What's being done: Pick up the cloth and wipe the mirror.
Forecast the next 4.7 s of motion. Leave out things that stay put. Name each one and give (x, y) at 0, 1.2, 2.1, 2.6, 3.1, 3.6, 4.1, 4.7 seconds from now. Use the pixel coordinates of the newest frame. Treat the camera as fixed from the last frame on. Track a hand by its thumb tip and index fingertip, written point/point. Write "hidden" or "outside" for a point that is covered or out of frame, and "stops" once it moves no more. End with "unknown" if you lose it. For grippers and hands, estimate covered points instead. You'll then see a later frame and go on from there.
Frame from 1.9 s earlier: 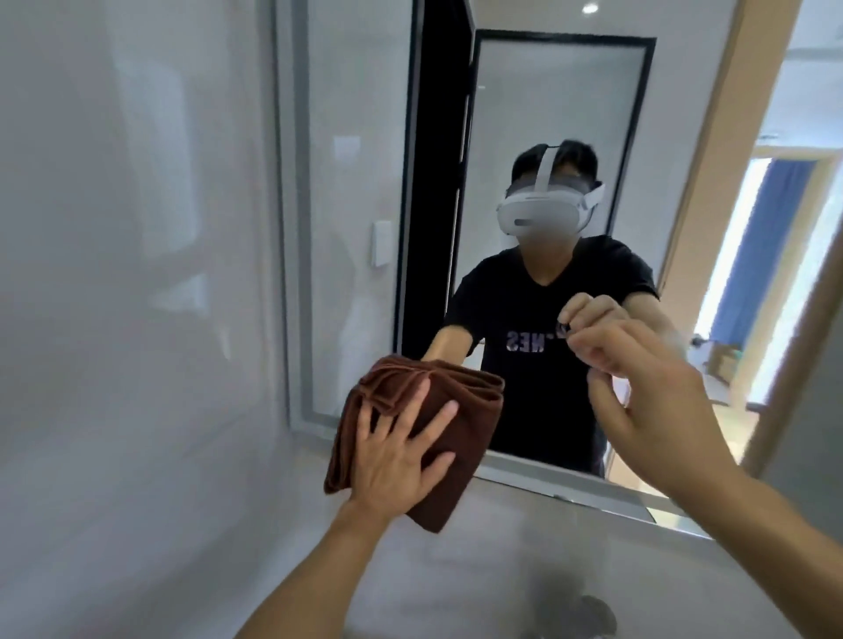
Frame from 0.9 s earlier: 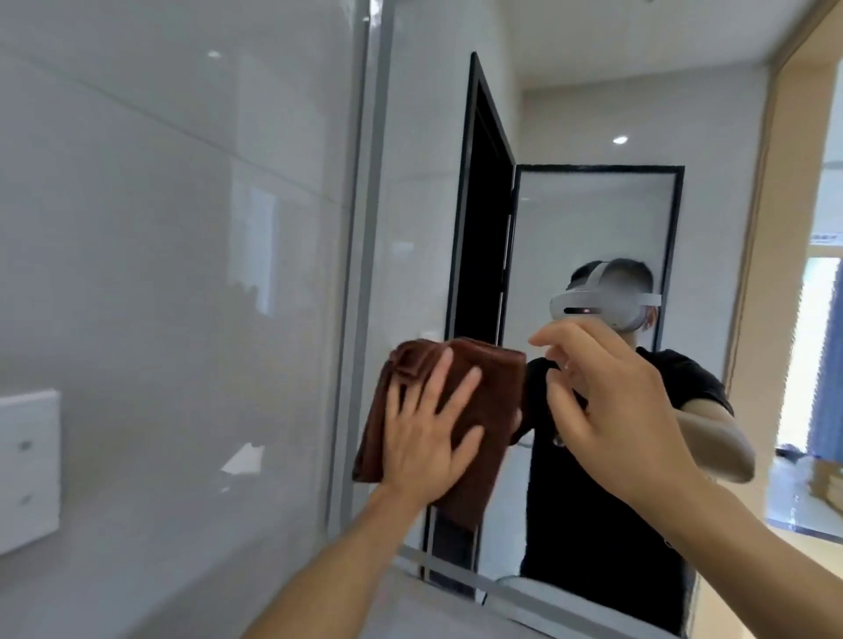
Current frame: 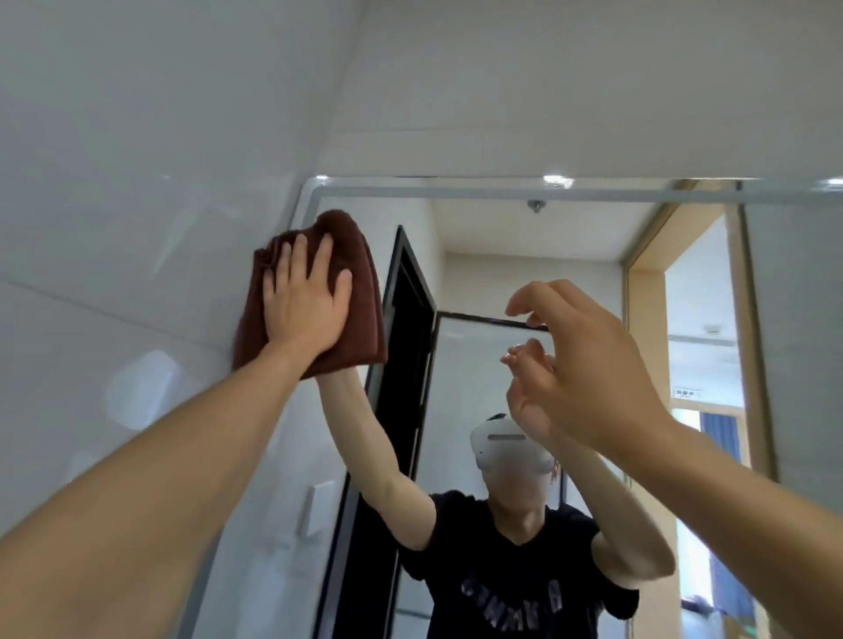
brown cloth: (314, 296) (503, 308) (624, 537) (460, 531) (449, 563) outside hidden hidden
left hand: (341, 278)/(322, 247) (558, 297)/(547, 249) (666, 530)/(649, 447) (487, 495)/(483, 428) (416, 442)/(416, 378) (670, 598)/(578, 606) outside outside
right hand: (523, 340)/(507, 312) (668, 308)/(648, 276) (748, 450)/(723, 428) (519, 457)/(534, 443) (469, 436)/(490, 430) (580, 630)/(598, 600) outside outside

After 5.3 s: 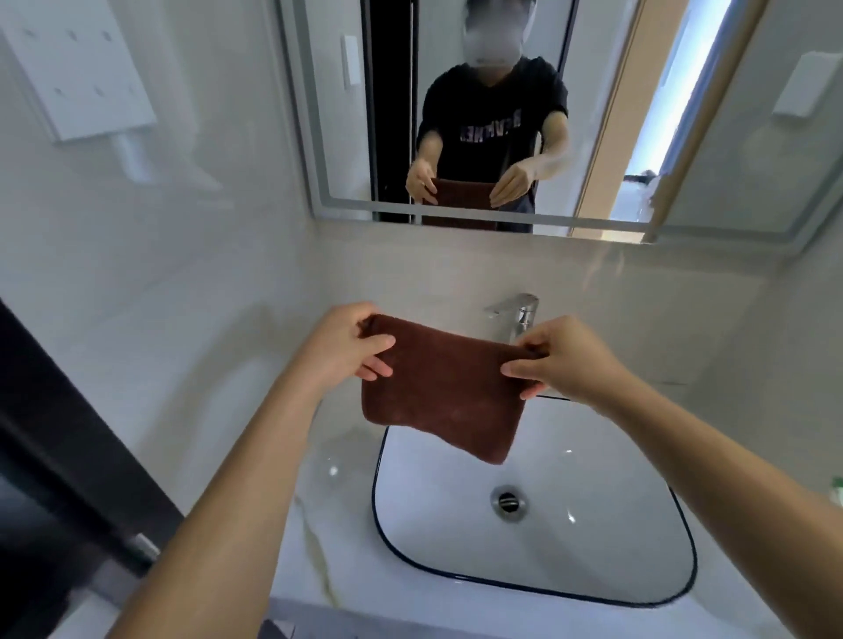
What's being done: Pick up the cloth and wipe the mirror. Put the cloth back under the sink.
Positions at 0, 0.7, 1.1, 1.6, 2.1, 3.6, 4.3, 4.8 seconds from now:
brown cloth: (444, 386) (395, 508) (389, 579) (412, 541) (417, 567) stops
white spray bottle with green trigger: (836, 493) (836, 493) (836, 493) (836, 493) (836, 493) (807, 549) outside outside
left hand: (387, 341)/(385, 339) (338, 461)/(334, 460) (341, 498)/(336, 496) (374, 464)/(370, 464) (453, 406)/(450, 399) (767, 497)/(748, 539) (718, 170)/(760, 210) (625, 23)/(650, 60)
right hand: (508, 373)/(517, 374) (460, 499)/(467, 501) (462, 552)/(471, 553) (461, 520)/(469, 515) (549, 458)/(559, 443) (729, 561)/(793, 587) (729, 223)/(746, 211) (693, 116)/(667, 84)

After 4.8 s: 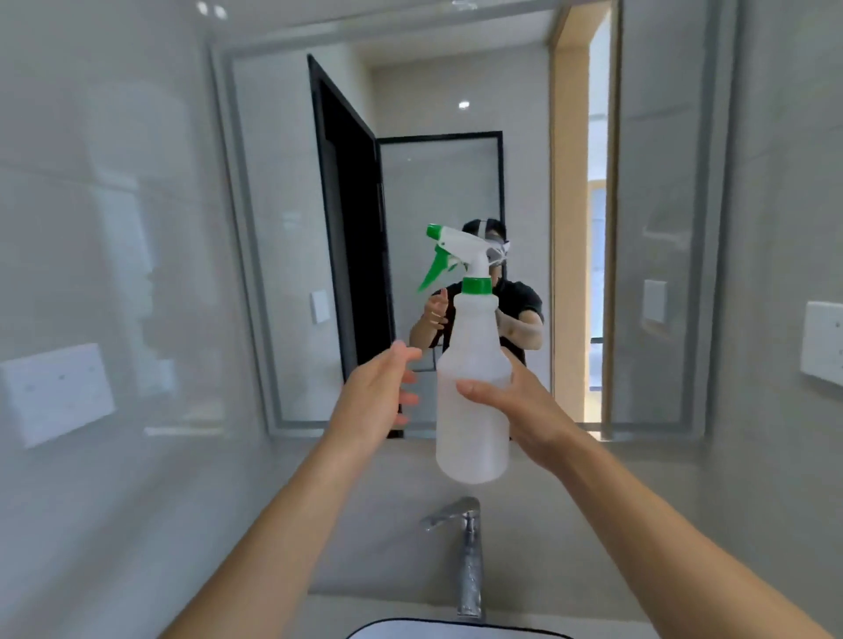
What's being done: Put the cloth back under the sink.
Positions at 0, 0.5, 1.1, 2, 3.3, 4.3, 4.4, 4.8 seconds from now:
white spray bottle with green trigger: (473, 379) (447, 389) (450, 406) (398, 393) outside outside outside outside
left hand: (400, 338)/(429, 351) (392, 205)/(390, 248) (414, 222)/(408, 260) (365, 299)/(389, 297) outside outside outside outside
right hand: (456, 390)/(460, 355) (438, 397)/(444, 349) (453, 415)/(459, 368) (417, 392)/(426, 358) outside outside outside outside

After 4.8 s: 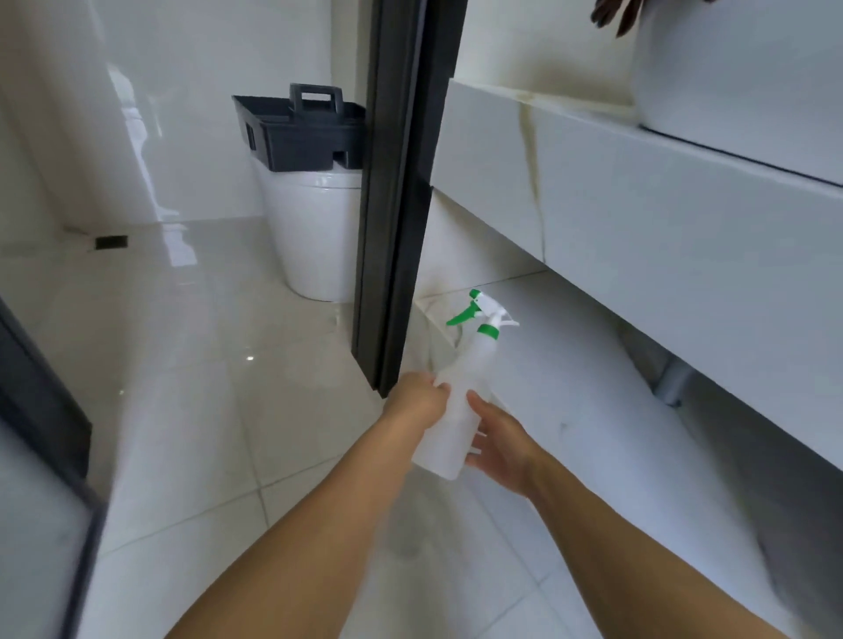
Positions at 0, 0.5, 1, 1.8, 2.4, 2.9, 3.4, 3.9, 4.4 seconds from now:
brown cloth: (619, 13) (619, 13) (619, 13) (619, 13) (619, 13) (619, 13) (619, 13) (619, 13) (675, 32)
white spray bottle with green trigger: (460, 402) (561, 407) (655, 438) (679, 441) (687, 439) stops
left hand: (444, 381)/(438, 387) (552, 391)/(530, 381) (643, 423)/(635, 400) (648, 416)/(654, 420) (650, 401)/(632, 398) (552, 329)/(556, 319) (443, 172)/(450, 164) outside outside
right hand: (464, 393)/(451, 399) (574, 399)/(554, 402) (672, 440)/(674, 429) (738, 484)/(724, 459) (736, 480)/(727, 461) (687, 440)/(688, 422) (531, 210)/(520, 192) outside (768, 64)/(775, 53)

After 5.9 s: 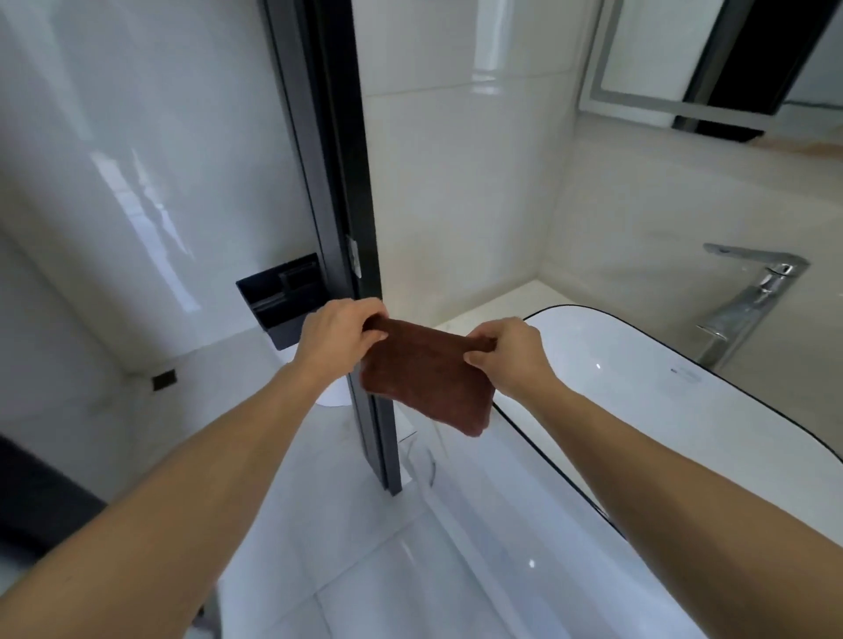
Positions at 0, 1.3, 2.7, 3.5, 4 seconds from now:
brown cloth: (427, 373) (428, 553) (487, 507) (488, 513) (484, 514)
left hand: (384, 331)/(385, 321) (411, 508)/(412, 497) (503, 495)/(500, 470) (489, 501)/(486, 475) (469, 493)/(460, 468)
right hand: (472, 356)/(464, 351) (474, 545)/(455, 543) (505, 514)/(520, 494) (495, 520)/(519, 502) (496, 519)/(524, 505)

